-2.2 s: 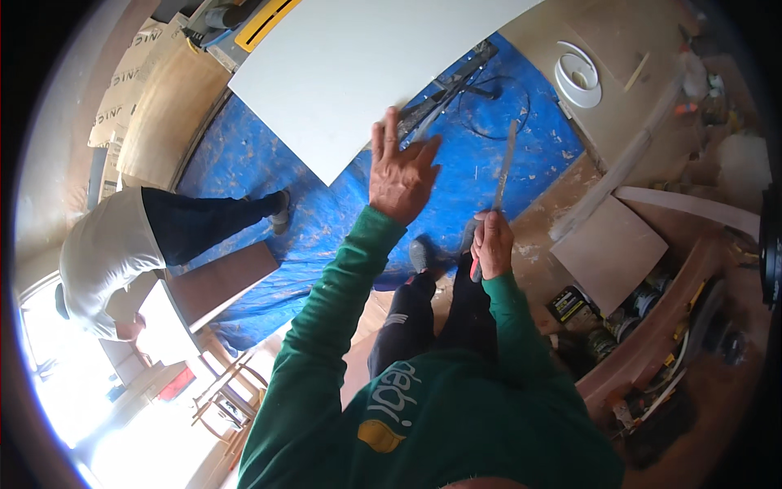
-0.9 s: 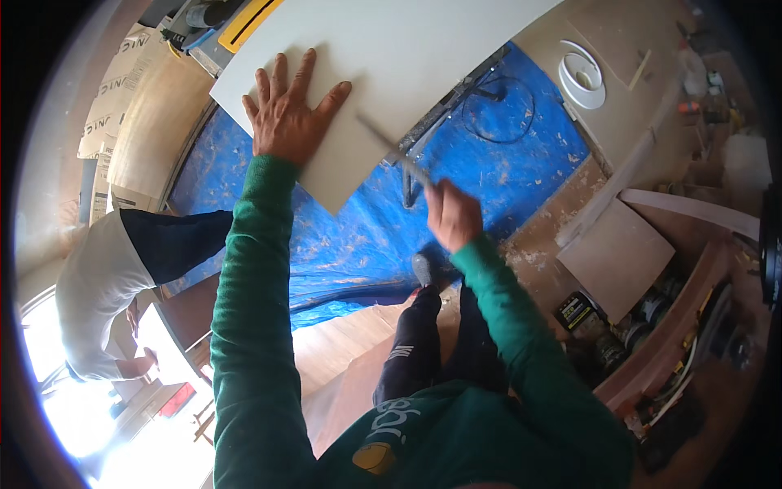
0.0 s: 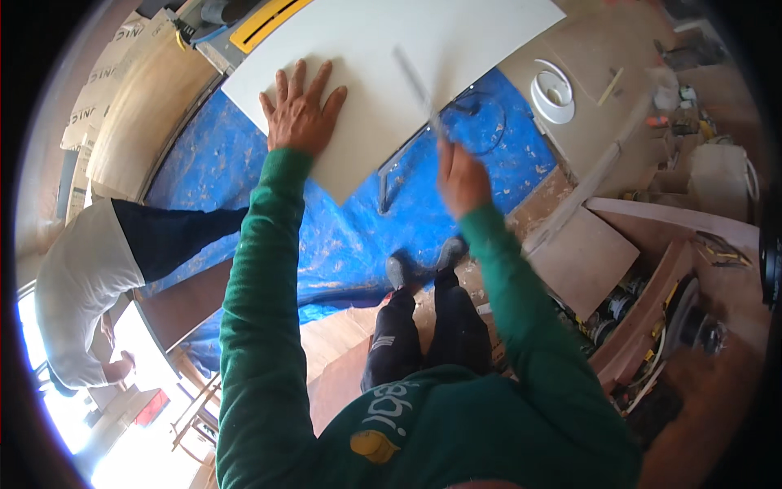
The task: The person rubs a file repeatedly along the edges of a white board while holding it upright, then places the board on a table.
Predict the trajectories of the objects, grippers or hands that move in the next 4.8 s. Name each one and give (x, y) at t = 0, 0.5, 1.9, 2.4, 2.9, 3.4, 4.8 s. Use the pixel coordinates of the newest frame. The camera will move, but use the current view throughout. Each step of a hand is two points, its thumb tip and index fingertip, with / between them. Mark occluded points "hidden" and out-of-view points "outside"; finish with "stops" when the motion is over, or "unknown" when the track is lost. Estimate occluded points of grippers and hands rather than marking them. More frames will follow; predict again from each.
metal file with red handle: (428, 108) (397, 183) (419, 114) (375, 183) (417, 123) (549, 160) (490, 185)
large white board: (376, 71) (377, 69) (389, 65) (377, 68) (390, 59) (388, 49) (386, 45)
left hand: (344, 92)/(326, 63) (342, 93)/(324, 65) (340, 91)/(318, 66) (299, 84)/(282, 61) (271, 84)/(251, 68) (417, 181)/(400, 124) (494, 189)/(494, 177)
right hand: (437, 161)/(442, 172) (424, 204)/(435, 216) (426, 161)/(438, 179) (409, 204)/(424, 219) (419, 174)/(431, 189) (537, 175)/(524, 187) (506, 260)/(506, 236)

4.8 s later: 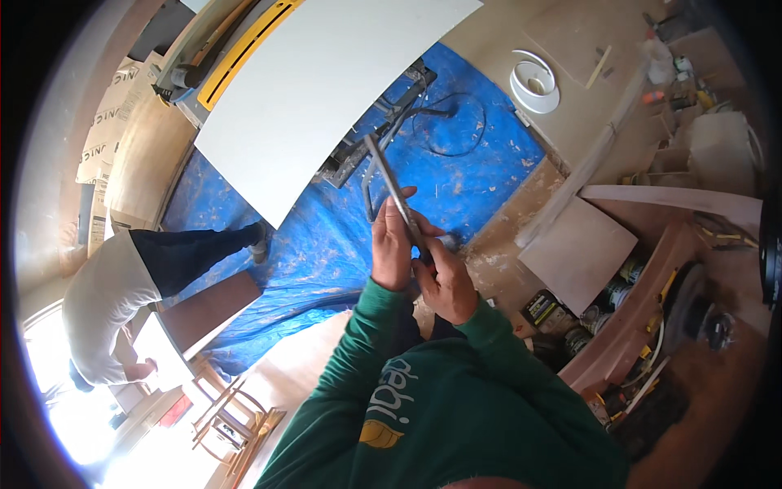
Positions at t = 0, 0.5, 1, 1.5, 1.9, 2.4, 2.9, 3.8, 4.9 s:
metal file with red handle: (396, 196) (409, 256) (382, 181) (345, 160) (353, 144) (404, 87) (361, 182) (379, 112) (386, 105)
large white board: (318, 83) (318, 83) (296, 107) (298, 121) (302, 119) (307, 117) (312, 112) hidden hidden
left hand: (390, 200)/(406, 186) (356, 137)/(377, 158) (267, 122)/(243, 104) (287, 110)/(252, 90) unknown
right hand: (418, 262)/(417, 239) (421, 299)/(405, 298) (399, 215)/(399, 217) (358, 176)/(364, 181) (366, 157)/(372, 160) (391, 124)/(390, 132) (378, 194)/(383, 196) (396, 154)/(407, 164) (394, 155)/(406, 163)

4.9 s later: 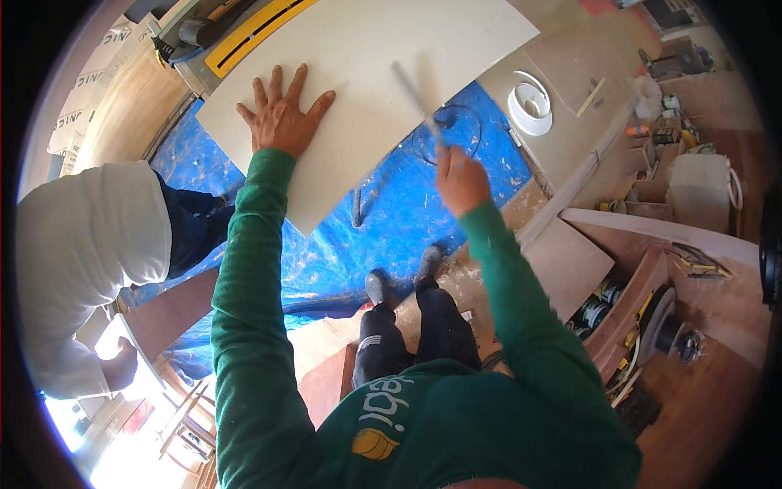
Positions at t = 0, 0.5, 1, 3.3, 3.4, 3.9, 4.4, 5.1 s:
metal file with red handle: (425, 114) (397, 164) (411, 132) (401, 115) (457, 72) (400, 151) (407, 117) (414, 157)
right hand: (428, 169)/(436, 179) (417, 187)/(428, 201) (424, 171)/(432, 185) (404, 137)/(407, 144) (432, 107)/(427, 115) (409, 170)/(413, 171) (427, 143)/(426, 149) (434, 170)/(438, 176)

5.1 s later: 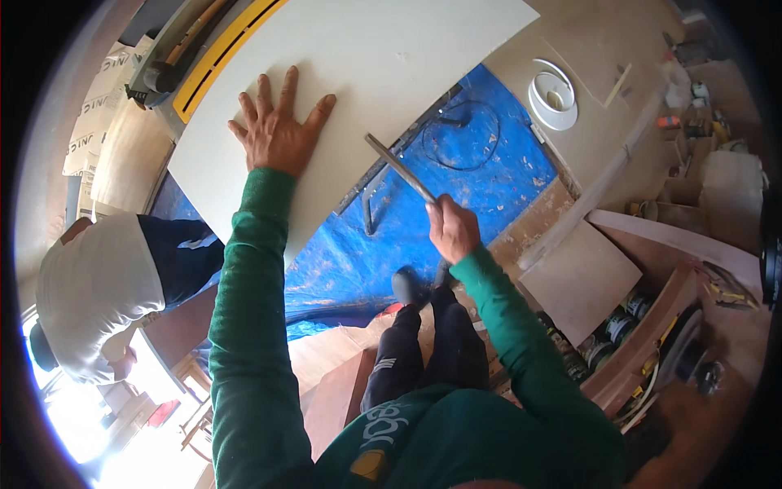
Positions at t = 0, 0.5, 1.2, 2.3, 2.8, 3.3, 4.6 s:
metal file with red handle: (409, 177) (451, 102) (434, 101) (432, 96) (397, 167) (439, 91) (413, 127)
right hand: (432, 193)/(439, 198) (465, 150)/(469, 141) (445, 157)/(457, 173) (436, 146)/(449, 165) (422, 193)/(438, 203) (444, 146)/(457, 159) (433, 168)/(445, 179)

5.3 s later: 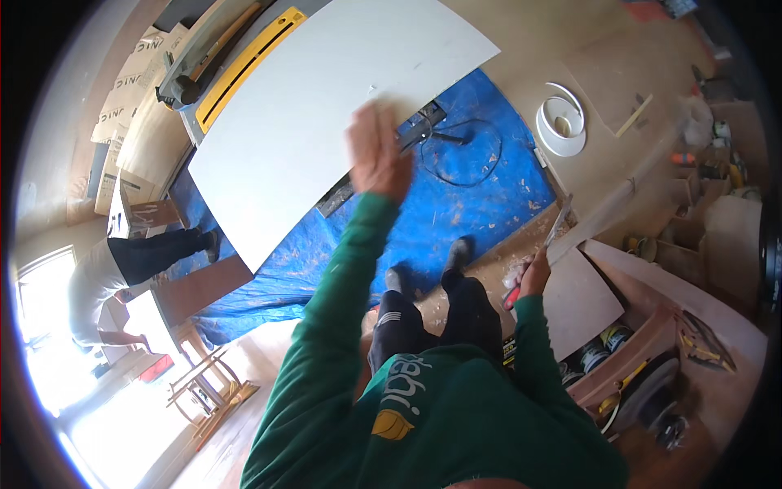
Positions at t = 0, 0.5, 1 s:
metal file with red handle: (551, 233) (404, 183) (403, 150)
large white board: (324, 112) (338, 100) (339, 106)
left hand: (413, 150)/(387, 108) (378, 66)/(361, 33) (372, 67)/(359, 33)
right hand: (544, 247)/(529, 260) (415, 206)/(417, 212) (397, 175)/(400, 176)

